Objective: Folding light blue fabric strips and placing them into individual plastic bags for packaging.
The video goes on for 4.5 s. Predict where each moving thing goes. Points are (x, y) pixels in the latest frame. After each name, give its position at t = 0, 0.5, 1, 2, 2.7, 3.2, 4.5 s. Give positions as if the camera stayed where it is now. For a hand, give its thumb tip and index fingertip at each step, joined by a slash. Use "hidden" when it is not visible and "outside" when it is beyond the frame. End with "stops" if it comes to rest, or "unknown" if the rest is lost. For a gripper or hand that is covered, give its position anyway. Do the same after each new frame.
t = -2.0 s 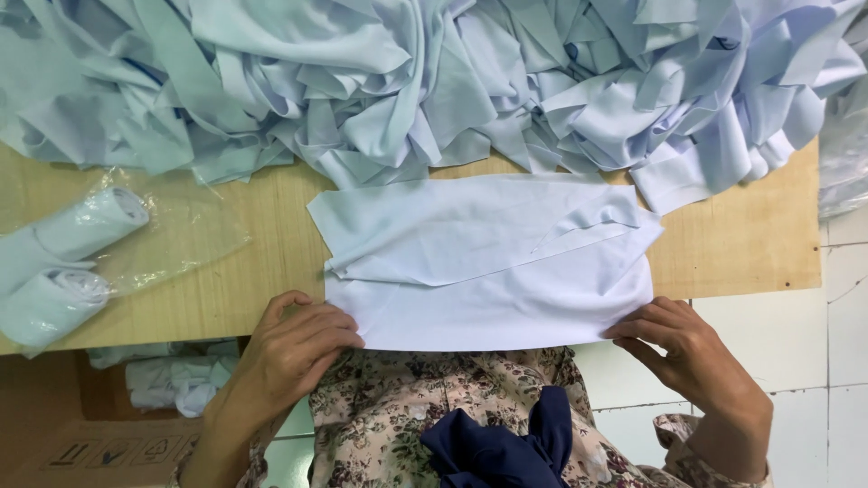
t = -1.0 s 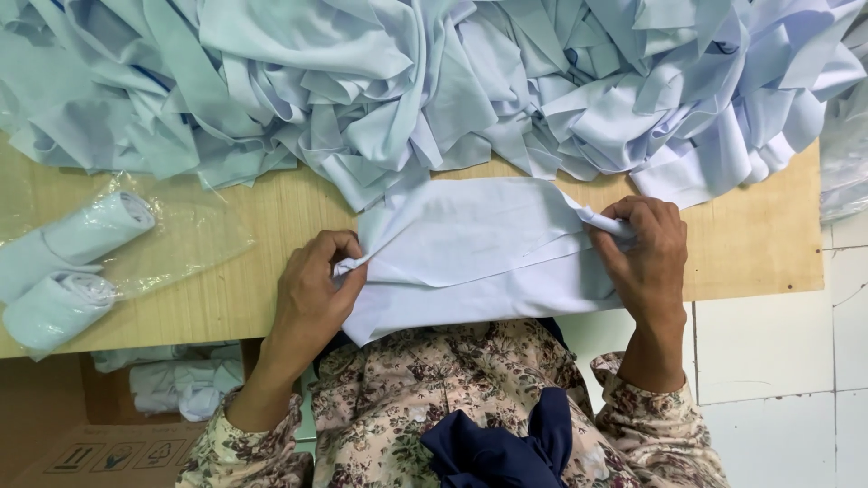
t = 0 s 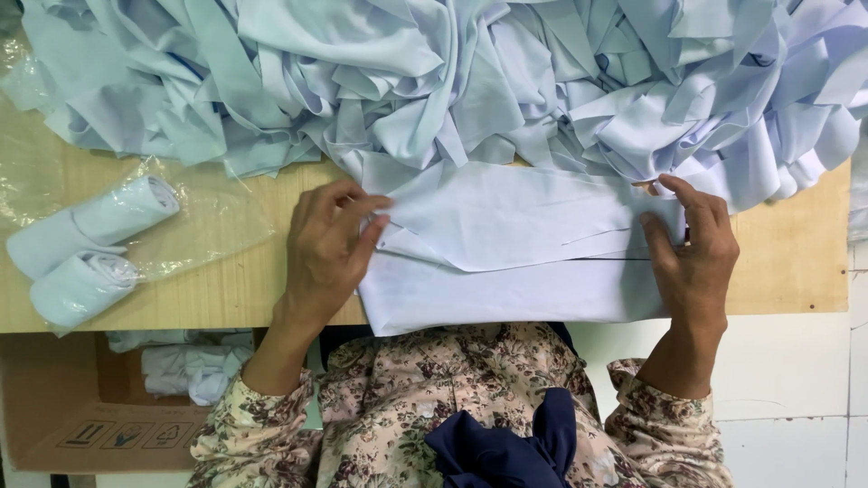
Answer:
left hand: (386, 218)/(382, 200) (407, 292)/(391, 272) (492, 273)/(472, 200) (367, 331)/(396, 308) (375, 313)/(399, 305) (375, 324)/(404, 307) (376, 299)/(368, 296)
right hand: (652, 217)/(667, 181) (655, 222)/(666, 186) (660, 224)/(665, 191) (636, 325)/(626, 327) (690, 315)/(681, 300) (719, 302)/(733, 280) (720, 294)/(728, 293)

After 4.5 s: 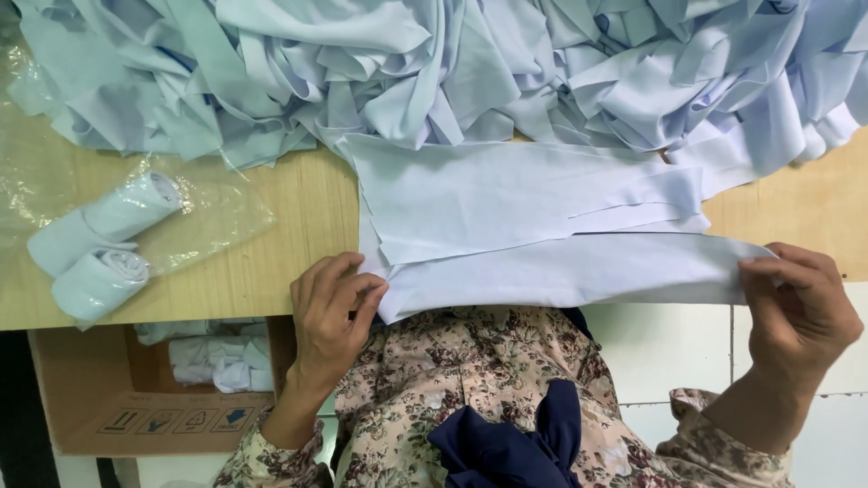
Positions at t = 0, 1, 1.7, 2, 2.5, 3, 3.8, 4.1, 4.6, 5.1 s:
light blue fabric piece: (529, 230) (523, 232) (509, 227) (507, 226) (514, 227) (518, 228) (521, 228) (522, 229) (523, 226) (525, 210)
left hand: (382, 286)/(373, 283) (327, 240)/(322, 229) (360, 225)/(344, 202) (355, 226)/(354, 210) (441, 221)/(466, 205) (378, 241)/(366, 232) (400, 289)/(402, 276) (405, 282)/(399, 272) (403, 270)/(401, 260) (403, 237)/(402, 231)
right hand: (748, 267)/(756, 267) (697, 206)/(689, 191) (677, 204)/(674, 188) (676, 203)/(670, 191) (677, 204)/(668, 191) (686, 209)/(687, 188) (606, 292)/(611, 302) (611, 299)/(615, 295) (606, 293)/(613, 294) (636, 247)/(631, 249)

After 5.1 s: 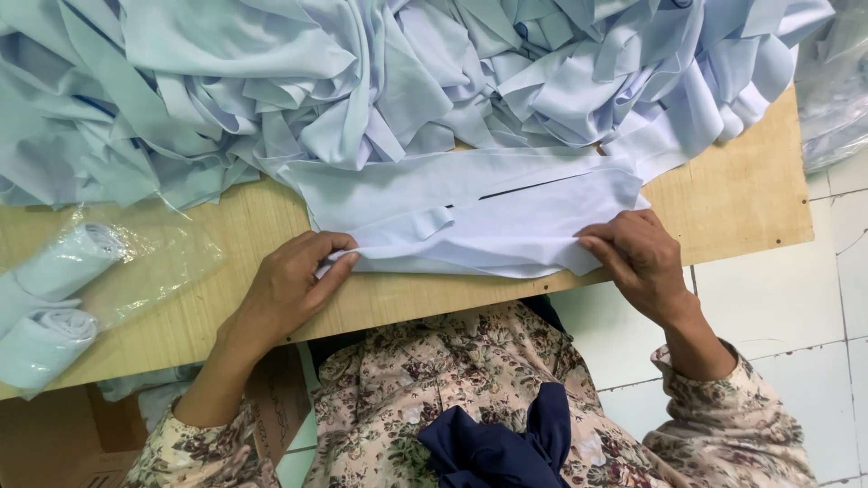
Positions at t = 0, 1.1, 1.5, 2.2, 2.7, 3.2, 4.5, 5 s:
light blue fabric piece: (472, 214) (473, 208) (468, 217) (467, 214) (465, 215) (458, 217) (469, 236) (471, 239)
left hand: (355, 256)/(354, 250) (352, 227)/(353, 235) (345, 248)/(349, 253) (374, 254)/(390, 240) (493, 267)/(497, 251) (491, 266)/(496, 251) (479, 260)/(490, 250) (516, 249)/(489, 254)
right hand: (582, 237)/(579, 240) (584, 225)/(592, 205) (549, 253)/(554, 253) (554, 233)/(554, 226) (546, 210)/(544, 194) (521, 175)/(519, 168) (558, 240)/(562, 236) (614, 215)/(622, 200)

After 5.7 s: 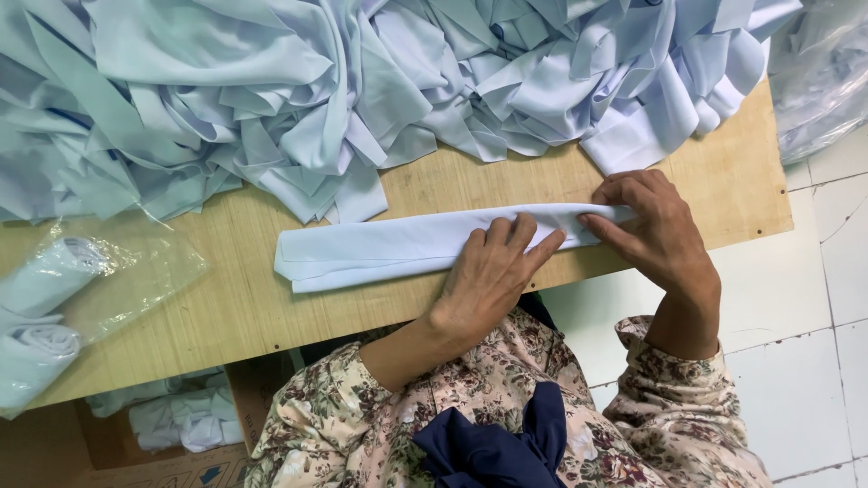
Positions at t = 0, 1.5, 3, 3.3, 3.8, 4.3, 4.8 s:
light blue fabric piece: (454, 241) (419, 248) (399, 251) (399, 251) (394, 251) (407, 255) (458, 251)
left hand: (496, 252)/(552, 229) (500, 240)/(510, 216) (488, 206)/(490, 191) (484, 211)/(488, 188) (423, 238)/(435, 227) (340, 258)/(340, 248) (421, 271)/(425, 252)
right hand: (588, 219)/(600, 206) (558, 223)/(551, 186) (518, 254)/(498, 232) (499, 232)/(490, 205) (500, 234)/(484, 214) (490, 235)/(483, 212) (489, 158)/(476, 158)

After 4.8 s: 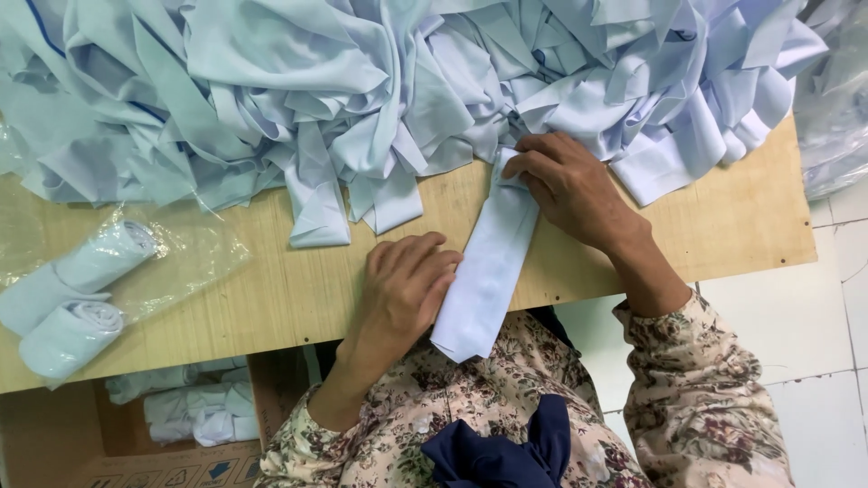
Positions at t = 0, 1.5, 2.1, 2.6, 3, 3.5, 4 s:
light blue fabric piece: (488, 258) (490, 250) (489, 246) (488, 248) (489, 243) (491, 242) (491, 235)
left hand: (453, 274)/(458, 256) (490, 181)/(501, 127) (478, 161)/(486, 152) (490, 185)/(486, 167) (488, 177)/(485, 167) (488, 193)/(479, 151) (493, 206)/(484, 202)
right hand: (523, 172)/(511, 172) (507, 167)/(499, 145) (512, 164)/(506, 152) (524, 181)/(503, 172) (505, 179)/(509, 151) (503, 183)/(514, 157) (512, 170)/(525, 149)

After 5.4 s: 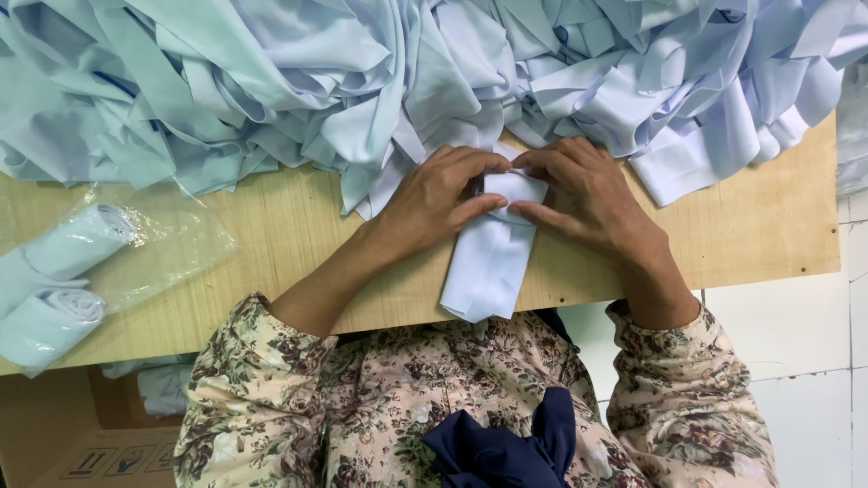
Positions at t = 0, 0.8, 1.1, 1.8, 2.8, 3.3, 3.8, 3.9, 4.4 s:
light blue fabric piece: (494, 244) (505, 207) (505, 207) (505, 202) (496, 214) (486, 220) (489, 228) (490, 225) (496, 199)
left hand: (504, 203)/(506, 168) (508, 231)/(476, 201) (472, 223)/(467, 211) (497, 229)/(497, 225) (483, 255)/(494, 234) (457, 265)/(484, 244) (478, 221)/(495, 178) (479, 218)/(495, 179) (467, 197)/(495, 165)
right hand: (515, 205)/(520, 163) (525, 180)/(543, 153) (523, 178)/(542, 152) (521, 176)/(539, 151) (509, 202)/(498, 192) (497, 212)/(498, 189) (488, 220)/(501, 181) (488, 217)/(499, 176) (500, 202)/(508, 161)

